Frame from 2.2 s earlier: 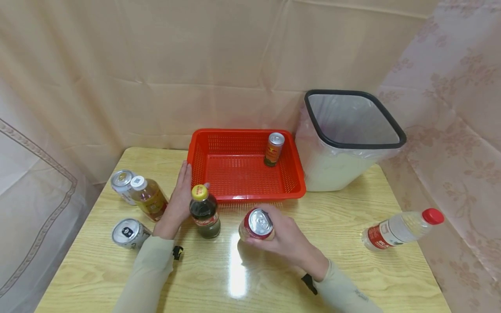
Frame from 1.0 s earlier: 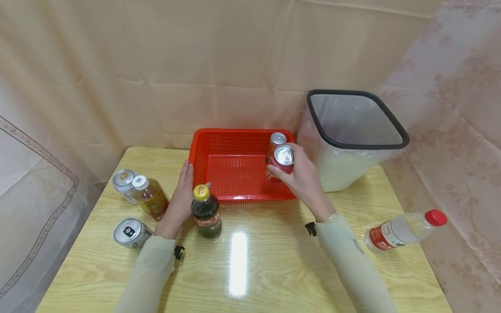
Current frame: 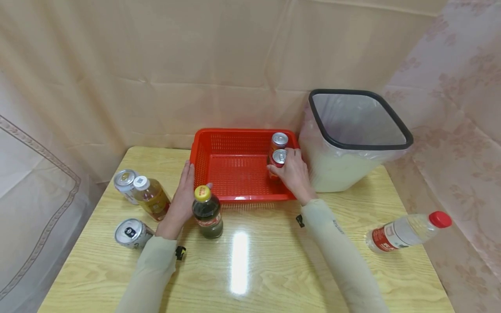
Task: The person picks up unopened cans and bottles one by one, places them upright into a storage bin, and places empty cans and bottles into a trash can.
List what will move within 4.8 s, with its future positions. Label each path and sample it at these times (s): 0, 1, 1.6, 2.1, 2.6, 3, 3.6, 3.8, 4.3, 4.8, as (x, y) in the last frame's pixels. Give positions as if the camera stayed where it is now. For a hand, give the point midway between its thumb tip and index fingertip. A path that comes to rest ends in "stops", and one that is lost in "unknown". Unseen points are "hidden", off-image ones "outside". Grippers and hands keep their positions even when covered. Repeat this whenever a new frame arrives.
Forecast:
right hand: (277, 159) (276, 162) (283, 159) (287, 162) (306, 165) (332, 166) (395, 170) (417, 175) (472, 198) (458, 212)

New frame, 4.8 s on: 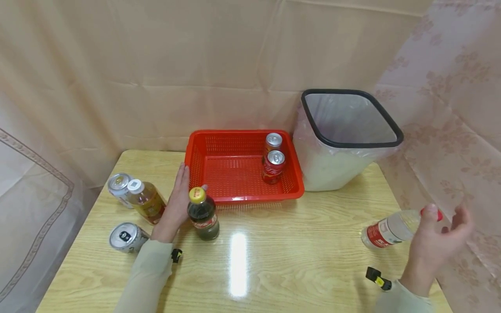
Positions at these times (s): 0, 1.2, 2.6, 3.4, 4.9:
clear water bottle with red cap: (398, 228) (396, 227) (392, 217) (371, 205) (309, 174)
right hand: (447, 207) (410, 206) (402, 200) (381, 188) (317, 159)

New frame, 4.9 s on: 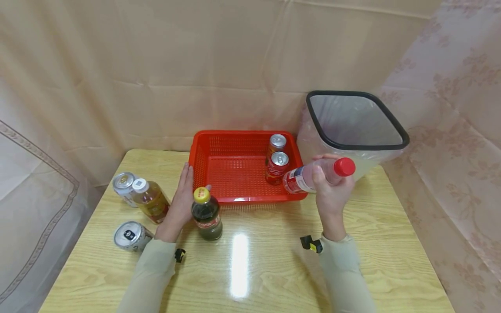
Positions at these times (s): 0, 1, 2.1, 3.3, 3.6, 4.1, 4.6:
clear water bottle with red cap: (313, 176) (292, 174) (282, 171) stops
left hand: (201, 175) (202, 174) (201, 174) (201, 175) (201, 174) (193, 171) (187, 171)
right hand: (321, 160) (291, 160) (279, 160) (294, 194) (291, 200) unknown

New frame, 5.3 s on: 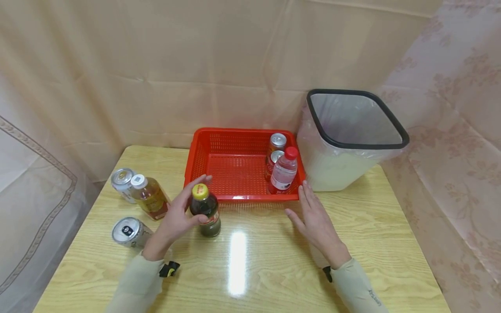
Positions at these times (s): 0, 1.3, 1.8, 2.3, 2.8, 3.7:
cola bottle with yellow cap: (205, 211) (204, 208) (205, 205) (216, 188) (228, 169) (254, 134)
left hand: (208, 193) (214, 200) (216, 199) (232, 183) (242, 162) (264, 119)

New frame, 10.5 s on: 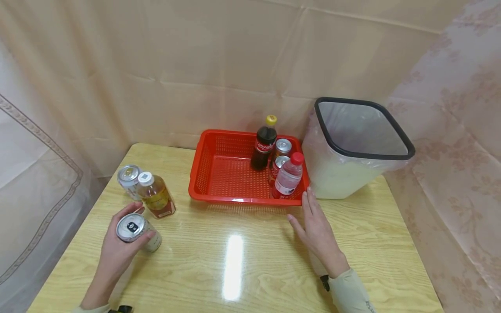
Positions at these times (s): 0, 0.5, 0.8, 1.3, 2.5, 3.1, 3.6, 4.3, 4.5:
silver can with black pull tab: (138, 231) (140, 231) (140, 230) (155, 224) (215, 182) (251, 161) (263, 158) (266, 161) (266, 162)
left hand: (146, 218) (148, 221) (149, 220) (164, 217) (221, 177) (258, 152) (268, 150) (270, 152) (270, 155)

